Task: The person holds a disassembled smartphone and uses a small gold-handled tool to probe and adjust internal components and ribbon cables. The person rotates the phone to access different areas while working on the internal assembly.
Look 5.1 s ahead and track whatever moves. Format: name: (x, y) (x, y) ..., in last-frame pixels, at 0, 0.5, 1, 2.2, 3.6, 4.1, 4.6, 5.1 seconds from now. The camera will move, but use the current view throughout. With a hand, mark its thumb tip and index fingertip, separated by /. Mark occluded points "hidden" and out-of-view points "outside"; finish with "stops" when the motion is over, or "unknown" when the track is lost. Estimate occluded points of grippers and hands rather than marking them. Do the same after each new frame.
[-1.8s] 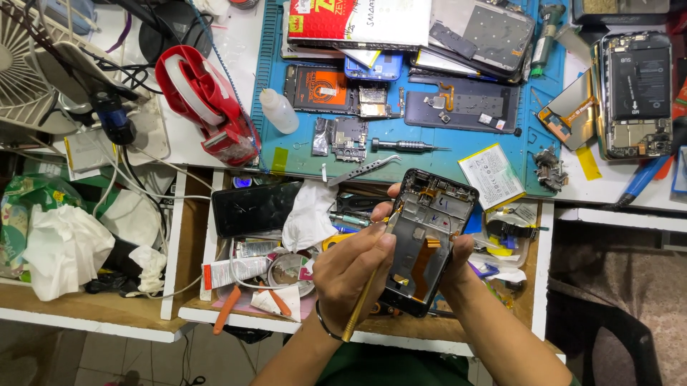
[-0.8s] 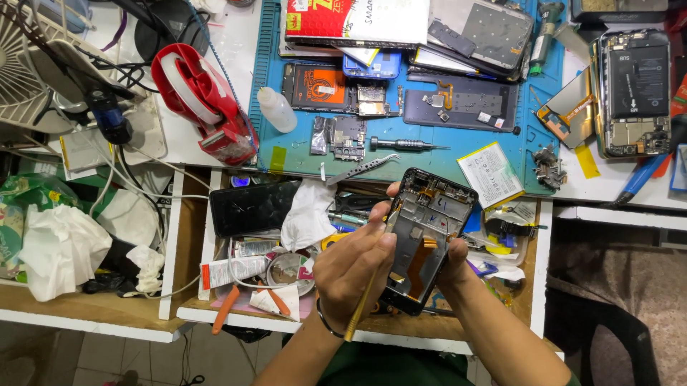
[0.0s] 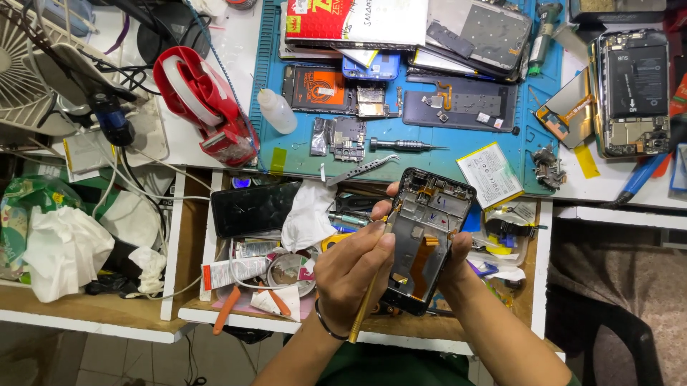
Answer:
disassembled black smartphone frame with orange ribbon cable: (424, 241) (421, 241) (420, 241) (425, 241) (434, 227) stops
gold-handled craft knife: (370, 286) (369, 286) (368, 287) (367, 285) (245, 133) (285, 155) (340, 271) (355, 254)
small translucent needle-tip squeeze bottle: (278, 112) (278, 112) (278, 112) (278, 112) (283, 121) (290, 130) (366, 291) (381, 282)
left hand: (391, 241)/(392, 239) (389, 240)/(391, 241) (388, 239)/(389, 239) (391, 239)/(389, 241) (285, 122)/(253, 109) (305, 127)/(278, 113) (384, 287)/(366, 277) (401, 265)/(363, 272)
right hand: (469, 242)/(391, 191) (457, 243)/(388, 192) (453, 243)/(387, 192) (462, 247)/(391, 194) (495, 199)/(400, 174) (496, 201)/(400, 177) (491, 203)/(405, 175) (488, 210)/(404, 179)

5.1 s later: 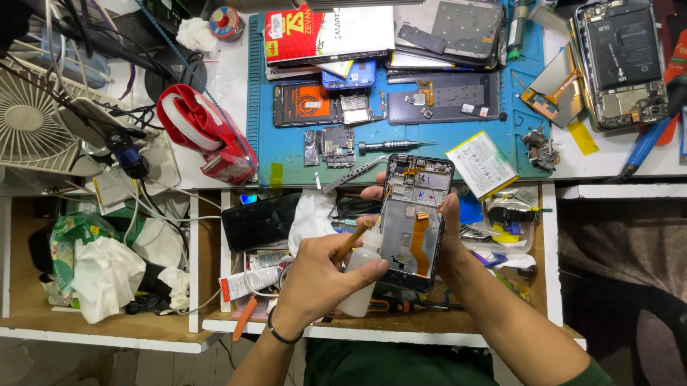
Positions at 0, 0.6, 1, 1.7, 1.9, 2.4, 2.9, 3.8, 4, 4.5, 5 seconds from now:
gold-handled craft knife: (341, 253) (342, 255) (248, 170) (256, 168) (229, 223) (308, 231) (307, 238) (297, 232) (338, 267) (362, 266) (363, 267)
small translucent needle-tip squeeze bottle: (362, 277) (361, 270) (271, 150) (263, 127) stops
left hand: (385, 260)/(351, 270) (384, 265)/(379, 248) (288, 153)/(256, 142) (260, 149)/(231, 135) (200, 215)/(271, 188) (327, 222)/(334, 192) (338, 225)/(338, 202) (324, 216)/(319, 199) (365, 243)/(364, 231) (374, 241)/(380, 232) (372, 240)/(379, 234)
right hand: (455, 198)/(380, 178) (460, 189)/(385, 175) (470, 181)/(387, 171) (468, 179)/(385, 169) (466, 182)/(380, 176) (464, 181)/(387, 172) (459, 181)/(382, 174) (458, 184)/(380, 173) (457, 188)/(381, 176) (456, 194)/(378, 179) (455, 195)/(378, 179)

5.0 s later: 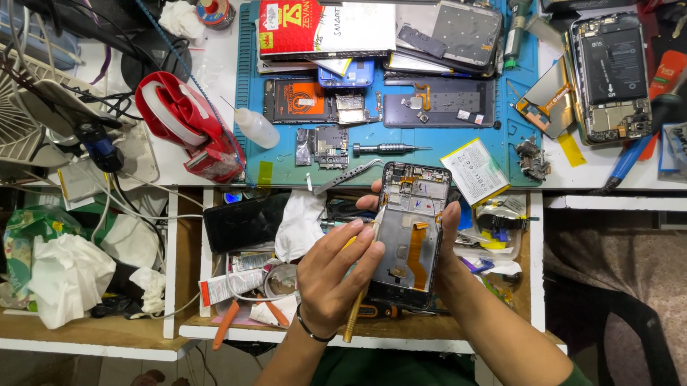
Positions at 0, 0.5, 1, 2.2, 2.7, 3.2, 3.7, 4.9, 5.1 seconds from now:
right hand: (459, 210)/(377, 188) (457, 211)/(376, 190) (457, 212)/(376, 190) (456, 221)/(375, 191) stops

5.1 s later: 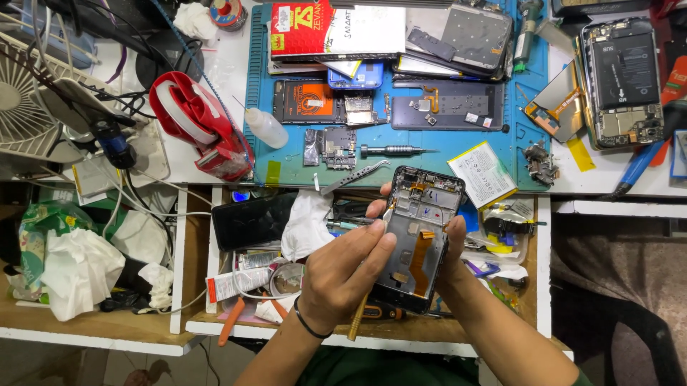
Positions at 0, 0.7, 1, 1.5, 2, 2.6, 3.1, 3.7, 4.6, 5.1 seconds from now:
gold-handled craft knife: (369, 282) (367, 274) (354, 266) (347, 267) (354, 271) (355, 276) (351, 270) (357, 270) (355, 266) (351, 265)
left hand: (381, 249)/(391, 238) (386, 238)/(388, 233) (375, 236)/(382, 229) (379, 234)/(372, 236) (376, 238)/(378, 239) (378, 242)/(375, 246) (375, 238)/(373, 240) stops
right hand: (461, 223)/(386, 190) (451, 220)/(385, 188) (448, 218)/(381, 185) (437, 225)/(374, 190) (439, 223)/(375, 188) (431, 235)/(381, 195) (429, 237)/(381, 194) (432, 224)/(377, 193) stops

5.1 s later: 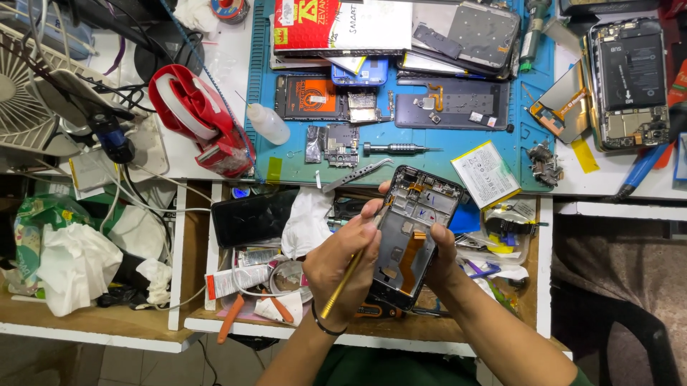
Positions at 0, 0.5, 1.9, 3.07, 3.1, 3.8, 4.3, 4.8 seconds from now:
disassembled black smartphone frame with orange ribbon cable: (412, 238) (414, 237) (419, 244) (420, 244) (420, 244) (422, 245) (433, 240) (438, 235)
gold-handled craft knife: (353, 265) (363, 273) (367, 293) (365, 289) (366, 288) (367, 298) (336, 307) (296, 292)
left hand: (376, 236)/(377, 236) (384, 237)/(385, 234) (386, 252)/(389, 249) (377, 237)/(397, 219) (375, 238)/(397, 219) (355, 245)/(400, 233) (344, 263)/(355, 240) (305, 277)/(340, 245)
right hand: (436, 227)/(383, 190) (444, 219)/(385, 188) (449, 229)/(386, 196) (448, 237)/(383, 200) (448, 237)/(382, 201) (455, 227)/(386, 202) (471, 208)/(397, 198) (486, 197)/(402, 194)

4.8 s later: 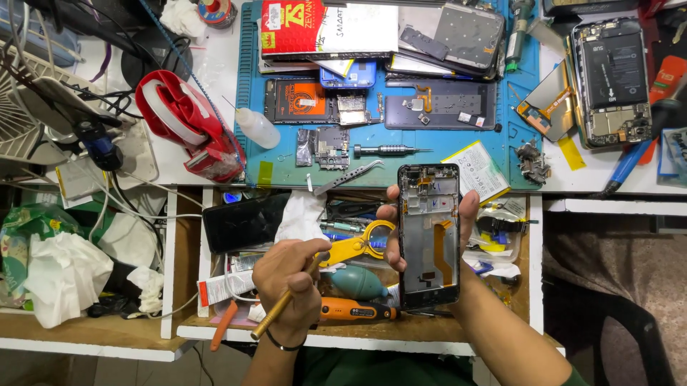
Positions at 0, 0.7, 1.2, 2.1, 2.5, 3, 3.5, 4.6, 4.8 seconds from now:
disassembled black smartphone frame with orange ribbon cable: (429, 236) (424, 237) (423, 237) (421, 237) (417, 238) (418, 239) (425, 242) (417, 241) (417, 241)
gold-handled craft knife: (288, 297) (332, 292) (326, 291) (335, 288) (341, 280) (341, 270) (316, 305) (350, 291) (326, 293)
left hand: (295, 282)/(331, 248) (357, 260)/(353, 235) (352, 259)/(360, 238) (362, 258)/(366, 238) (375, 244)/(370, 227) (359, 274)/(374, 238) (338, 279)/(335, 253) (377, 252)/(379, 240) (365, 255)/(362, 241)
right hand: (476, 197)/(393, 196) (475, 205)/(383, 197) (478, 214)/(384, 196) (481, 216)/(381, 191) (470, 236)/(385, 188) (476, 223)/(383, 193) (477, 206)/(385, 200) (473, 236)/(381, 198) (475, 226)/(381, 196)

